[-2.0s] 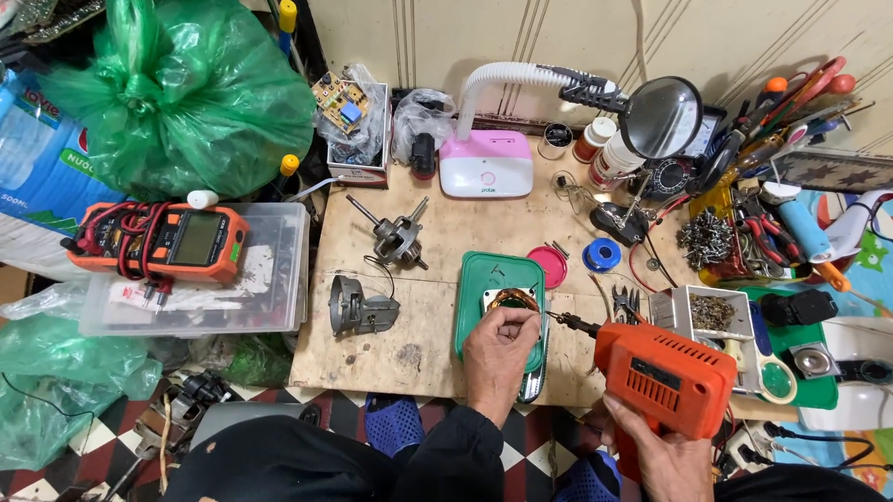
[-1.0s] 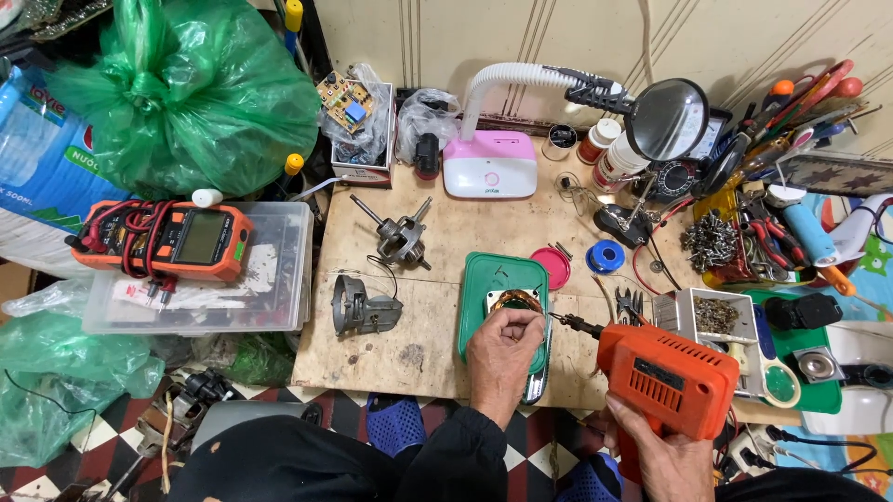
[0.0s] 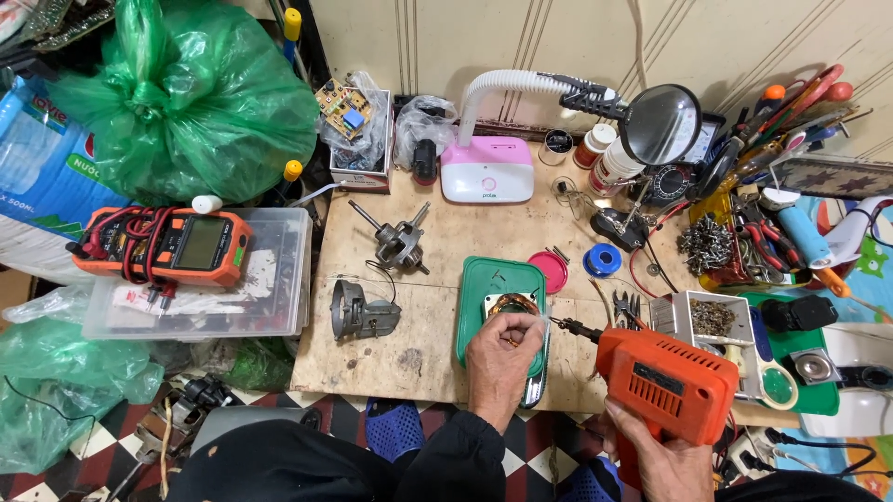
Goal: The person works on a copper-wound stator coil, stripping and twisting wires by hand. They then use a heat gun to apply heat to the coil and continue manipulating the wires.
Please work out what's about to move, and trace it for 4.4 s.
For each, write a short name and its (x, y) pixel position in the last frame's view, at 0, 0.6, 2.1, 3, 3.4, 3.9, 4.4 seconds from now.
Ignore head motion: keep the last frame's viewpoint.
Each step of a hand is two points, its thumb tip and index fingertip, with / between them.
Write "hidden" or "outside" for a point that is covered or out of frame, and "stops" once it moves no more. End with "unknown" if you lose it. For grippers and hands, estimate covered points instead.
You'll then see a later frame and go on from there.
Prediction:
orange soldering gun: (664, 385) (667, 384) (680, 383) (685, 386) (682, 384) (681, 383) (671, 385)
left hand: (539, 328)/(540, 327) (545, 328)/(543, 329) (552, 342)/(534, 325) (535, 316)/(549, 328) (546, 328)/(548, 328) (539, 338)/(541, 336) (530, 330)/(530, 331)
right hand: (612, 402)/(622, 388) (614, 400)/(629, 379) (627, 394)/(621, 395) (629, 396)/(625, 397) (629, 395)/(627, 392) (626, 395)/(624, 392) (616, 400)/(613, 412)

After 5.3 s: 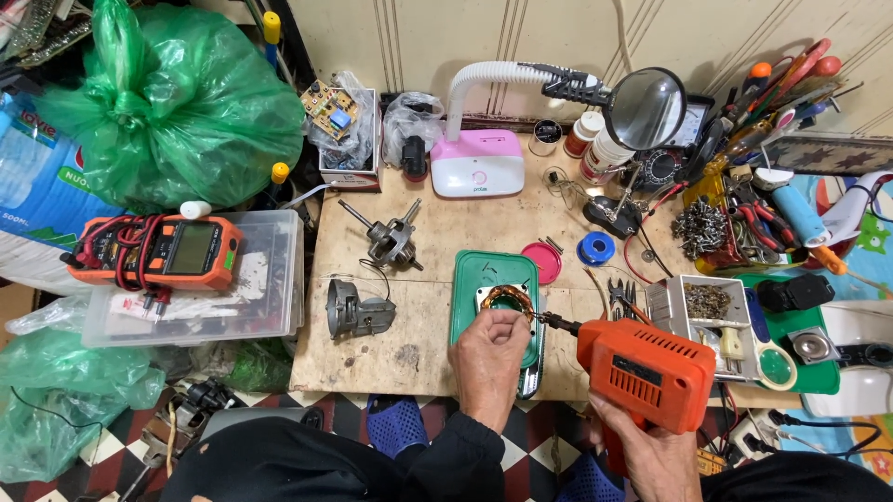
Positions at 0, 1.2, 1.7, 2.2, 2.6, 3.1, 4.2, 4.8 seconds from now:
orange soldering gun: (643, 372) (649, 375) (691, 374) (819, 334) (752, 306) (739, 306) stops
short cream-sleeved cable: (603, 300) (603, 300) (603, 300) (603, 300) (603, 300) (603, 300) (603, 300) (610, 334)
thin solder wire: (530, 318) (531, 316) (569, 365) (568, 411) (572, 383) (572, 381) hidden hidden
left hand: (525, 320)/(522, 320) (530, 323)/(528, 320) (572, 383)/(571, 382) (560, 384)/(563, 386) (570, 378)/(567, 371) (573, 384)/(568, 375) (408, 340)/(413, 343) (468, 315)/(469, 300)
right hand: (595, 392)/(598, 378) (598, 392)/(600, 387) (634, 385)/(635, 381) (789, 329)/(765, 341) (738, 303)/(723, 308) (714, 310)/(717, 334) (598, 334)/(613, 340) (599, 348)/(608, 378)

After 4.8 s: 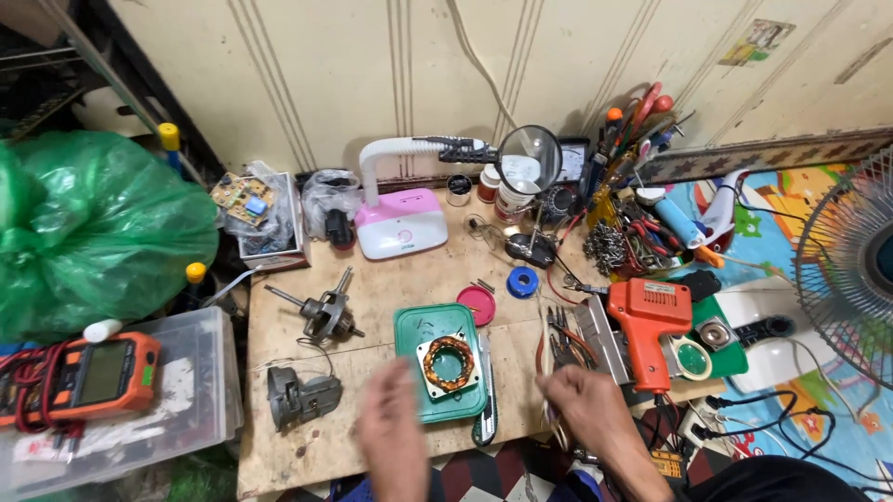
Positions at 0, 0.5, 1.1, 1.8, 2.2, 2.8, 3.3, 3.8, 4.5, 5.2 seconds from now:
short cream-sleeved cable: (543, 365) (476, 444) (468, 455) (467, 468) (467, 470) (470, 473) (473, 476) (470, 474) (461, 477) (465, 482)
left hand: (407, 379)/(408, 362) (471, 380)/(470, 364) (470, 392)/(478, 384) (476, 400)/(486, 396) (479, 403)/(489, 402) (480, 404)/(488, 399) (478, 404)/(487, 404) (480, 407)/(487, 400) (472, 407)/(482, 403) (460, 402)/(470, 398)
right hand: (539, 379)/(553, 407) (475, 471)/(492, 497) (476, 378)/(474, 365) (486, 374)/(482, 382) (487, 375)/(485, 390) (490, 378)/(480, 382) (487, 389)/(481, 391) (489, 391)/(484, 382) (484, 396)/(474, 386) (475, 400)/(470, 402)

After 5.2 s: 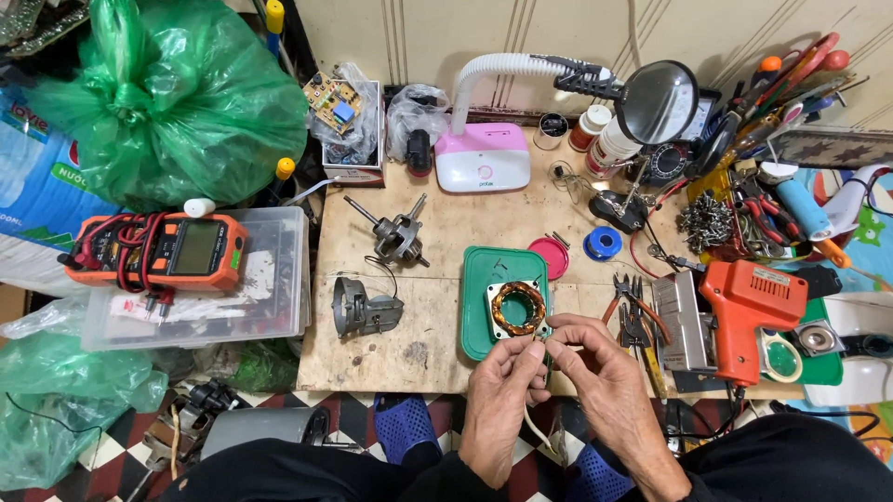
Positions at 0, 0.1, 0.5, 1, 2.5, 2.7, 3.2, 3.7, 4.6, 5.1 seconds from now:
short cream-sleeved cable: (532, 423) (530, 422) (521, 348) (504, 343) (516, 374) (517, 372) (527, 368) (532, 371) (527, 369) (530, 378)
left hand: (535, 345)/(542, 344) (529, 343)/(538, 342) (529, 349)/(526, 346) (504, 341)/(506, 343) (515, 306)/(513, 309) (516, 307)/(515, 309) (533, 303)/(532, 306) (544, 297)/(543, 299) stops
right hand: (552, 346)/(545, 347) (547, 344)/(539, 351) (539, 344)/(532, 350) (540, 330)/(538, 327) (547, 304)/(540, 309) (549, 308)/(539, 305) (555, 307)/(553, 299) (561, 308)/(558, 298) (566, 308)/(561, 302) (559, 309)/(553, 317)

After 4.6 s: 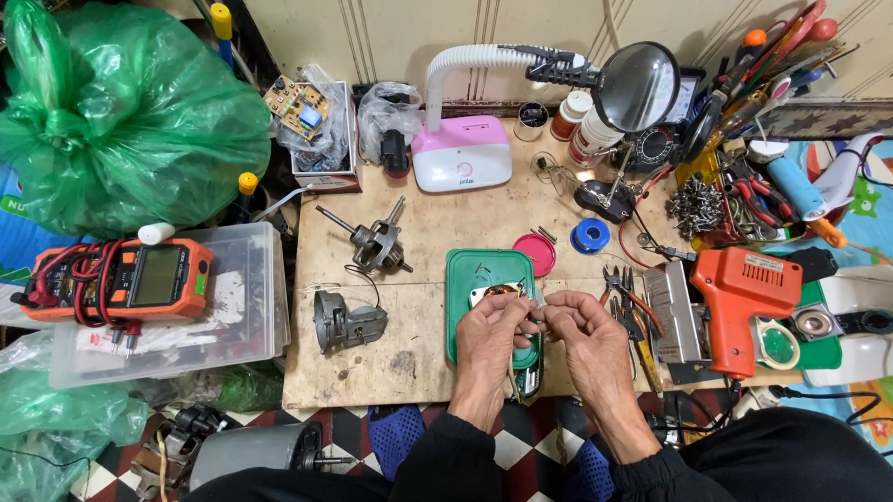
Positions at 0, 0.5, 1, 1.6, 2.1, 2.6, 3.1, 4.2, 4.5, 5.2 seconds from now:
short cream-sleeved cable: (512, 375) (515, 385) (528, 302) (525, 302) (525, 301) (525, 300) (515, 381) (525, 303) stops

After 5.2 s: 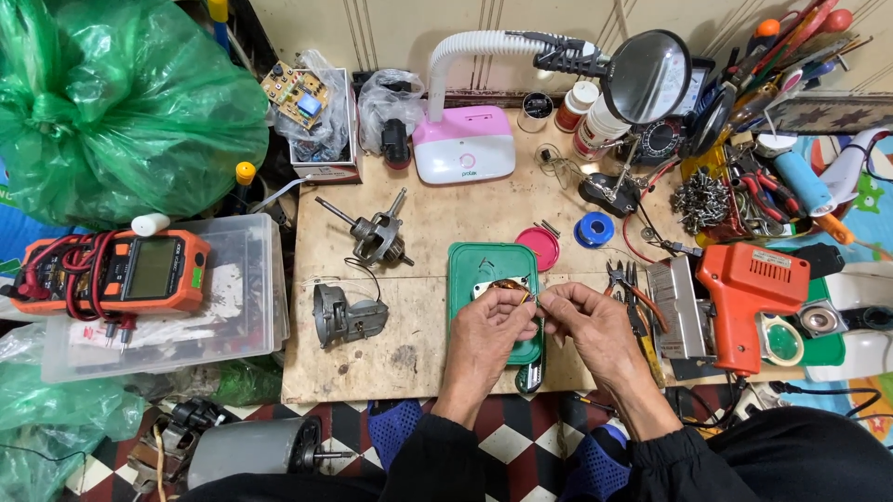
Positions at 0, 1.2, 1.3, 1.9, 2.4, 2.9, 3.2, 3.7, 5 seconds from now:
short cream-sleeved cable: (527, 298) (526, 296) (528, 296) (495, 376) (497, 376) (499, 362) (493, 354) (502, 354) (514, 344)
left hand: (534, 307)/(530, 300) (533, 309)/(528, 300) (532, 307)/(529, 298) (537, 307)/(531, 302) (538, 306)/(531, 300) (517, 301)/(511, 293) (488, 299)/(490, 295) (497, 306)/(498, 302) (500, 288)/(503, 285)
right hand: (546, 297)/(541, 304) (544, 291)/(540, 305) (543, 291)/(541, 303) (544, 289)/(535, 297) (540, 299)/(536, 294) (548, 291)/(541, 292) (547, 295)/(545, 293) (545, 295)/(546, 287) (534, 306)/(528, 297)

